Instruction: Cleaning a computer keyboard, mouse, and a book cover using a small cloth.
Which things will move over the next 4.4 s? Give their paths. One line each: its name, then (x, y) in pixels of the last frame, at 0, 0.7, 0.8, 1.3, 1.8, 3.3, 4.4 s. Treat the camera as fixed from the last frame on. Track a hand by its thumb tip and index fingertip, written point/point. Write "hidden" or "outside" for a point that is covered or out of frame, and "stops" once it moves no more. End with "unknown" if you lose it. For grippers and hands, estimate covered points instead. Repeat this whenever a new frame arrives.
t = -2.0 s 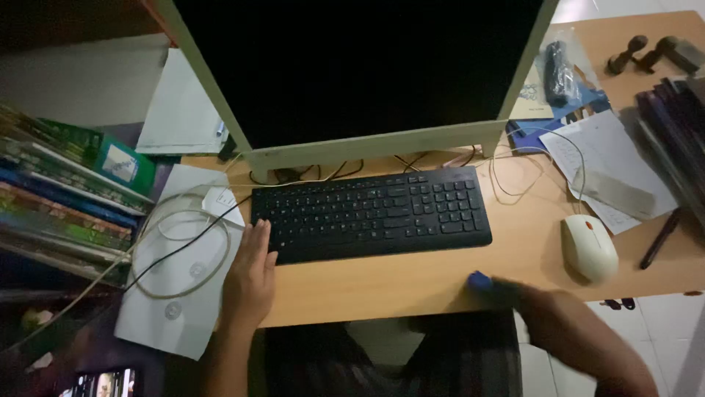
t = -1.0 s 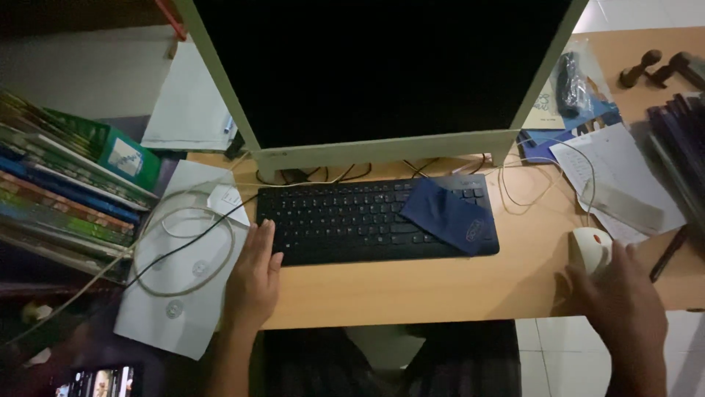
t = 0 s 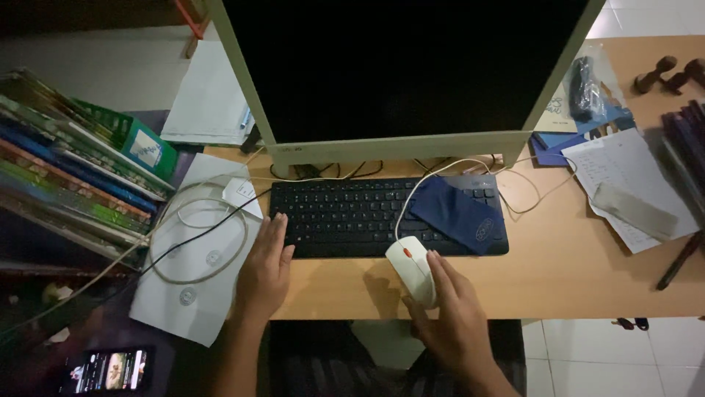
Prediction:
small dark blue cloth: (456, 215) (456, 215) (456, 215) (456, 215) (456, 228) (449, 262) (453, 261)
left hand: (291, 247)/(282, 216) (291, 249)/(283, 218) (291, 249)/(284, 218) (308, 260)/(302, 228) (400, 303)/(401, 263) (398, 314)/(395, 275) (402, 311)/(396, 274)
right hand: (409, 301)/(432, 253) (421, 319)/(412, 257) (424, 317)/(412, 256) (465, 267)/(454, 236) (474, 271)/(471, 245) (430, 299)/(435, 267) (436, 297)/(438, 263)

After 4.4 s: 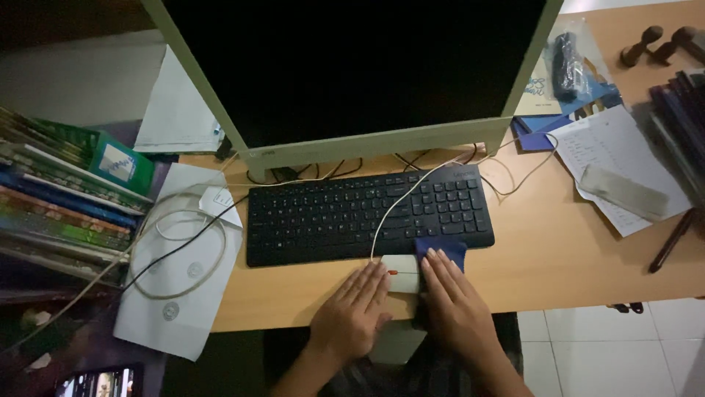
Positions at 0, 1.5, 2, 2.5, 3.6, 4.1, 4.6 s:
small dark blue cloth: (439, 258) (441, 282) (427, 306) (426, 298) (431, 266) (433, 276) (421, 284)
left hand: (391, 311)/(383, 273) (389, 312)/(383, 273) (389, 310)/(385, 273) (388, 310)/(382, 276) (388, 301)/(379, 270) (390, 296)/(378, 273) (390, 295)/(377, 272)
right hand: (425, 294)/(426, 260) (450, 306)/(444, 288) (444, 301)/(436, 282) (436, 305)/(423, 264) (436, 297)/(421, 262) (422, 307)/(417, 278) (436, 290)/(434, 262)

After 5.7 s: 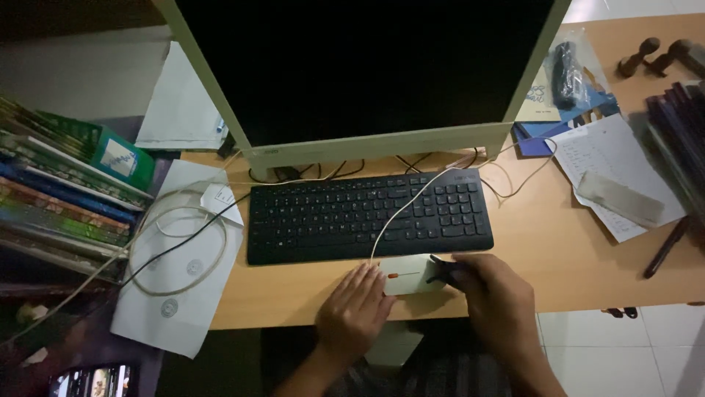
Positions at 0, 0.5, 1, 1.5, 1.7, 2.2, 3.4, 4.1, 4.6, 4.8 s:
small dark blue cloth: (446, 273) (434, 299) (427, 274) (420, 264) (421, 262) (418, 263) (427, 278) (427, 277) (432, 270) (432, 267)
right hand: (456, 273)/(459, 260) (442, 291)/(437, 270) (436, 260)/(444, 245) (421, 298)/(414, 262) (406, 304)/(412, 258) (398, 317)/(405, 269) (418, 306)/(423, 268) (416, 305)/(424, 269) (425, 296)/(433, 262) (424, 293)/(433, 258)

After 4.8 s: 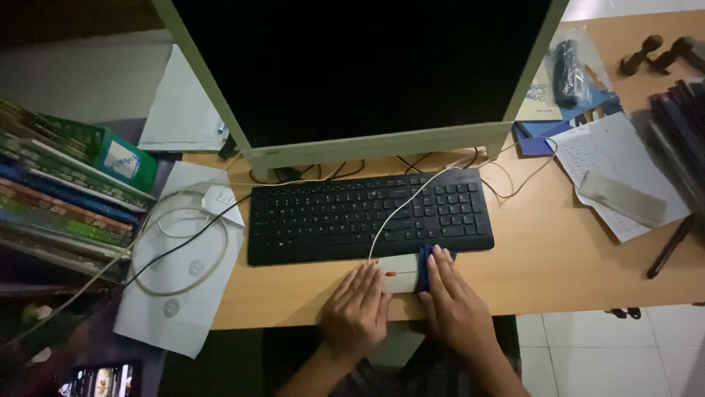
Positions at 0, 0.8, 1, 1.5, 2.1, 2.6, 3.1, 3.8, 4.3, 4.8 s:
small dark blue cloth: (432, 267) (436, 277) (435, 274) (435, 275) (434, 275) (428, 282) (423, 263) (435, 276) (432, 282) (428, 271)
right hand: (424, 293)/(433, 257) (425, 304)/(437, 271) (423, 298)/(436, 265) (422, 302)/(436, 266) (418, 303)/(433, 266) (416, 310)/(420, 277) (403, 296)/(408, 257) (419, 303)/(435, 266) (419, 315)/(425, 275) (412, 303)/(421, 264)

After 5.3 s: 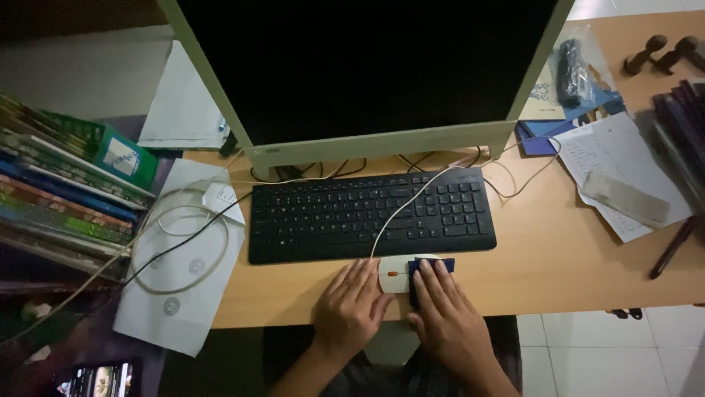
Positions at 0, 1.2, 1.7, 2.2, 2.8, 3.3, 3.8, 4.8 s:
small dark blue cloth: (428, 278) (423, 264) (427, 282) (430, 291) (440, 287) (439, 276) (437, 271) (428, 271)
right hand: (412, 314)/(419, 273) (404, 304)/(408, 265) (409, 322)/(412, 287) (417, 330)/(417, 299) (429, 311)/(436, 282) (430, 295)/(438, 266) (421, 295)/(436, 260) (417, 299)/(422, 265)

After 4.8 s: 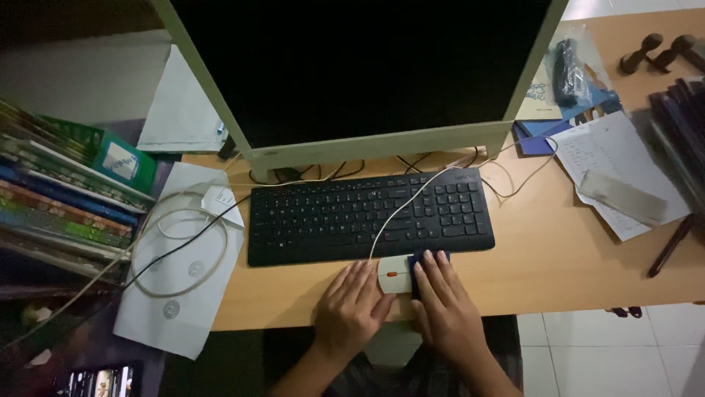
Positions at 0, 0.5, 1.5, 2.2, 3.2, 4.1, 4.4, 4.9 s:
small dark blue cloth: (427, 271) (421, 274) (407, 279) (406, 276) (400, 269) (400, 268) (393, 274) (394, 273)
left hand: (391, 293)/(372, 264) (391, 292)/(373, 266) (386, 297)/(372, 268) (391, 300)/(378, 263) (431, 314)/(409, 260) (428, 328)/(410, 269) (421, 325)/(402, 273) (426, 326)/(404, 270)
right hand: (416, 299)/(421, 265) (420, 301)/(425, 271) (451, 291)/(450, 260) (441, 285)/(440, 257) (444, 284)/(441, 258) (436, 288)/(438, 260) (442, 286)/(441, 258) (435, 287)/(440, 257)

